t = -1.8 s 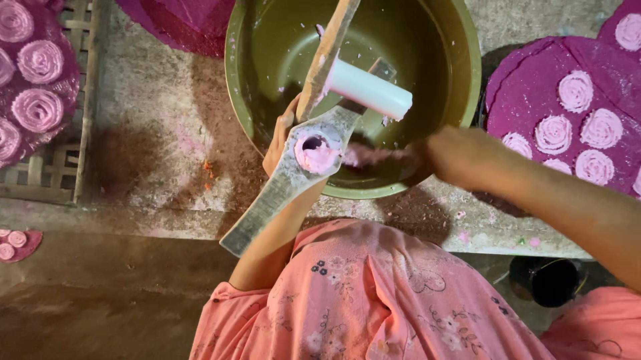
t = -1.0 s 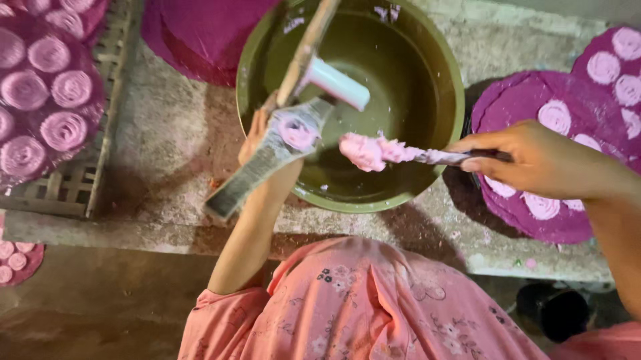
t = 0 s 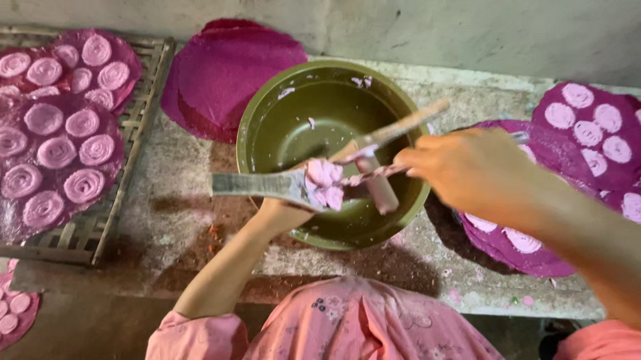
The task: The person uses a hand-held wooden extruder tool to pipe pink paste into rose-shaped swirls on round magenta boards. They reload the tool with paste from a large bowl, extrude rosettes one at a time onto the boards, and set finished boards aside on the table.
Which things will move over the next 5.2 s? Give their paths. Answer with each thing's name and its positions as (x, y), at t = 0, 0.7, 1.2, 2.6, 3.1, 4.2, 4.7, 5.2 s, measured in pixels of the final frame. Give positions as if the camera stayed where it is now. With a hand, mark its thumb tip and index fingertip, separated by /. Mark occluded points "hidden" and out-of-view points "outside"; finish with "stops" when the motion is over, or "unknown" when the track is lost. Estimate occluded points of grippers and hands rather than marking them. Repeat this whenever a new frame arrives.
wooden extruder handle with orange barrel: (298, 187) (306, 184) (286, 168) (287, 141) (378, 219) (603, 217) (626, 208) (548, 232)
wooden plunger handle with white piston: (373, 143) (368, 139) (341, 112) (303, 83) (448, 168) outside outside (598, 218)
metal spatula knife: (379, 173) (352, 181) (356, 164) (344, 182) hidden (350, 169) stops
round magenta mat with pink rosettes: (521, 205) (521, 205) (521, 205) (521, 205) (521, 205) (521, 205) (513, 195) (553, 187)
left hand: (330, 195)/(332, 172) (325, 185)/(325, 156) (322, 167)/(320, 155) (293, 134)/(275, 103) (368, 240)/(381, 221) (567, 218)/(577, 178) (460, 180)/(453, 159) (490, 150)/(527, 141)
right hand: (418, 181)/(395, 168) (370, 196)/(362, 180) (403, 185)/(383, 160) (363, 201)/(359, 190) (481, 199)/(457, 140) outside/(606, 249) outside/(605, 228) outside/(569, 249)

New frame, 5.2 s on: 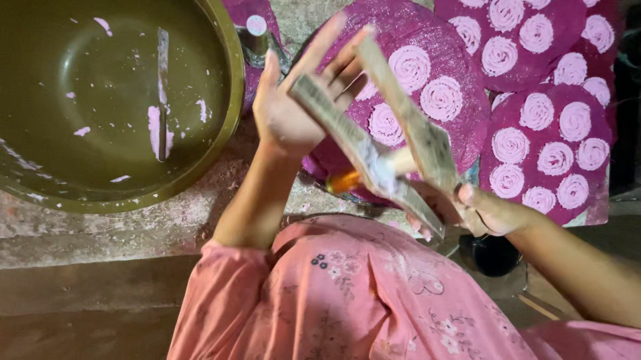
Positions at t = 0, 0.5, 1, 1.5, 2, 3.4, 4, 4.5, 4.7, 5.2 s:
wooden extruder handle with orange barrel: (373, 168) (369, 135) (358, 125) (350, 128) (346, 122) (424, 155) (470, 141) (477, 143) (481, 145) (493, 146)
wooden plunger handle with white piston: (429, 148) (418, 118) (404, 115) (397, 116) (390, 112) (477, 154) (524, 148) (528, 154) (531, 156) (540, 161)
left hand: (270, 63)/(339, 41) (296, 57)/(324, 38) (279, 35)/(303, 32) (262, 31)/(290, 29) (258, 23)/(285, 26) (370, 160)/(377, 139) (389, 142)/(392, 144) (359, 124)/(362, 119) (350, 123)/(355, 120) (350, 125)/(351, 119)
right hand: (477, 192)/(405, 183) (468, 159)/(441, 180) (451, 157)/(429, 183) (452, 160)/(436, 184) (442, 155)/(429, 180) (518, 205)/(473, 201) (546, 203)/(483, 186) (543, 209)/(478, 183) (545, 213)/(477, 184) (551, 215)/(490, 176)

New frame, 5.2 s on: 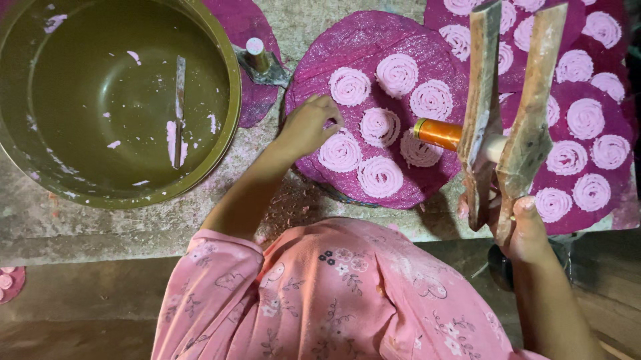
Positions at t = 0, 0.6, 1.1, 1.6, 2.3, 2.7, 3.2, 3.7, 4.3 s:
wooden extruder handle with orange barrel: (475, 138) (478, 136) (481, 143) (394, 141) (355, 122) (434, 112) (398, 134) (334, 151) (326, 158)
wooden plunger handle with white piston: (523, 150) (524, 148) (529, 157) (430, 141) (385, 110) (494, 111) (439, 125) (361, 137) (353, 145)
round magenta mat with pink rosettes: (379, 110) (379, 110) (383, 114) (372, 110) (370, 104) (389, 102) (369, 115) stops
left hand: (340, 128)/(341, 123) (317, 144)/(331, 133) (294, 105)/(291, 87) (294, 119)/(282, 86) (271, 38)/(301, 26) (321, 107)/(308, 87) (290, 110)/(260, 77) (234, 74)/(269, 87) (222, 84)/(258, 95)
right hand: (534, 202)/(479, 170) (532, 201)/(474, 173) (535, 211)/(474, 175) (462, 185)/(423, 190) (425, 134)/(419, 167) (520, 156)/(450, 155) (475, 165)/(426, 175) (403, 154)/(410, 188) (399, 159)/(412, 191)

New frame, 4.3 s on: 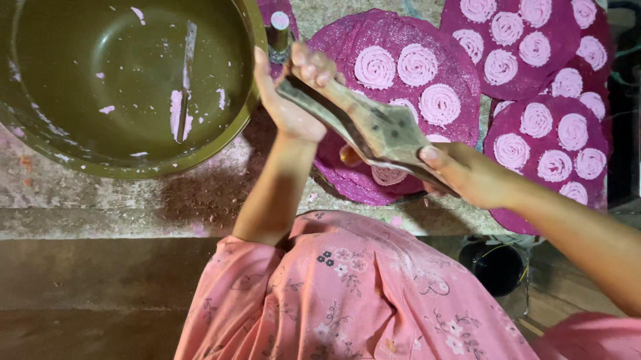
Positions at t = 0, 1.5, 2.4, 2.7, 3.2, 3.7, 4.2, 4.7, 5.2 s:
wooden extruder handle with orange barrel: (359, 142) (371, 114) (440, 103) (341, 134) outside outside outside (209, 217) (277, 197)
wooden plunger handle with white piston: (389, 130) (400, 104) (485, 111) (387, 140) (42, 150) (42, 108) (92, 123) (263, 209) (271, 206)
left hand: (258, 52)/(299, 68) (295, 29)/(337, 30) (264, 165)/(267, 142) (218, 161)/(212, 125) (12, 129)/outside (25, 98)/outside (47, 124)/(31, 99) (177, 220)/(186, 206) (298, 160)/(302, 147)
right hand: (431, 148)/(433, 182) (435, 125)/(425, 136) (486, 155)/(438, 153) (365, 185)/(364, 182) (331, 150)/(320, 132) (141, 89)/(127, 69) (65, 158)/(83, 111) (273, 258)/(278, 216) (294, 229)/(296, 192)

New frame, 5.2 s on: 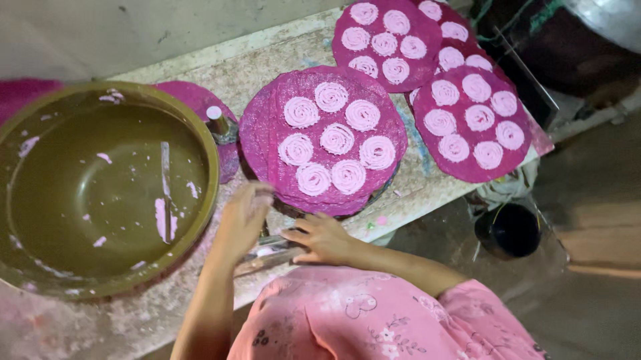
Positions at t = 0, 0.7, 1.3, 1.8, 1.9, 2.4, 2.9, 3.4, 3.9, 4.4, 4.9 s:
wooden extruder handle with orange barrel: (268, 245) (280, 233) (280, 233) (280, 233) (280, 233) (280, 233) (261, 250) (338, 185) (309, 150) (294, 141) (290, 138)
wooden plunger handle with white piston: (270, 260) (281, 260) (281, 260) (281, 260) (281, 260) (281, 260) (274, 264) (369, 177) (328, 133) (315, 129) (309, 126)
round magenta mat with pink rosettes: (330, 138) (330, 137) (352, 109) (456, 133) stops
left hand: (267, 202)/(266, 192) (284, 156)/(270, 134) (310, 105)/(302, 79) (414, 95)/(419, 75) (397, 101)/(401, 76) (237, 267)/(222, 246) (226, 292)/(215, 273) (221, 223)/(225, 182) (214, 103)/(251, 109) (207, 100)/(241, 109) (205, 94)/(236, 104)
right hand: (295, 266)/(282, 234) (366, 82)/(369, 73) (426, 68)/(426, 66) (519, 100)/(521, 94) (515, 106)/(517, 94) (321, 192)/(306, 184) (301, 262)/(281, 231) (383, 215)/(372, 206) (349, 133)/(357, 170) (334, 133)/(349, 147) (335, 127)/(345, 140)

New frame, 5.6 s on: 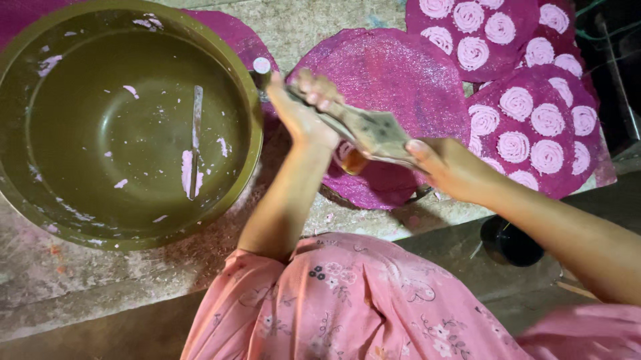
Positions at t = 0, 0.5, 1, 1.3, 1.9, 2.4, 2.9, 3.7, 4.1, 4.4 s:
wooden extruder handle with orange barrel: (353, 140) (386, 142) (437, 119) (467, 138) (186, 289) (65, 200) (135, 192) (59, 205) (71, 204) (71, 197)
wooden plunger handle with white piston: (377, 132) (412, 131) (461, 122) (486, 149) (222, 307) (170, 298) outside stops
small pink paste swirl: (346, 155) (346, 155) (359, 156) (267, 140) (181, 198) stops
left hand: (274, 67)/(305, 90) (317, 104)/(339, 97) (365, 163)/(367, 128) (268, 157)/(269, 140) (212, 283)/(220, 264) (95, 236)/(119, 218) (155, 217)/(163, 205) (87, 214)/(83, 204) (104, 214)/(99, 205) (105, 208)/(99, 200)
right hand: (414, 141)/(421, 168) (451, 152)/(445, 182) (473, 148)/(441, 170) (484, 175)/(453, 189) (263, 255)/(255, 228) (231, 269)/(245, 239) (155, 174)/(89, 176) (76, 169)/(36, 165) (52, 189)/(28, 185) (97, 184)/(81, 182)

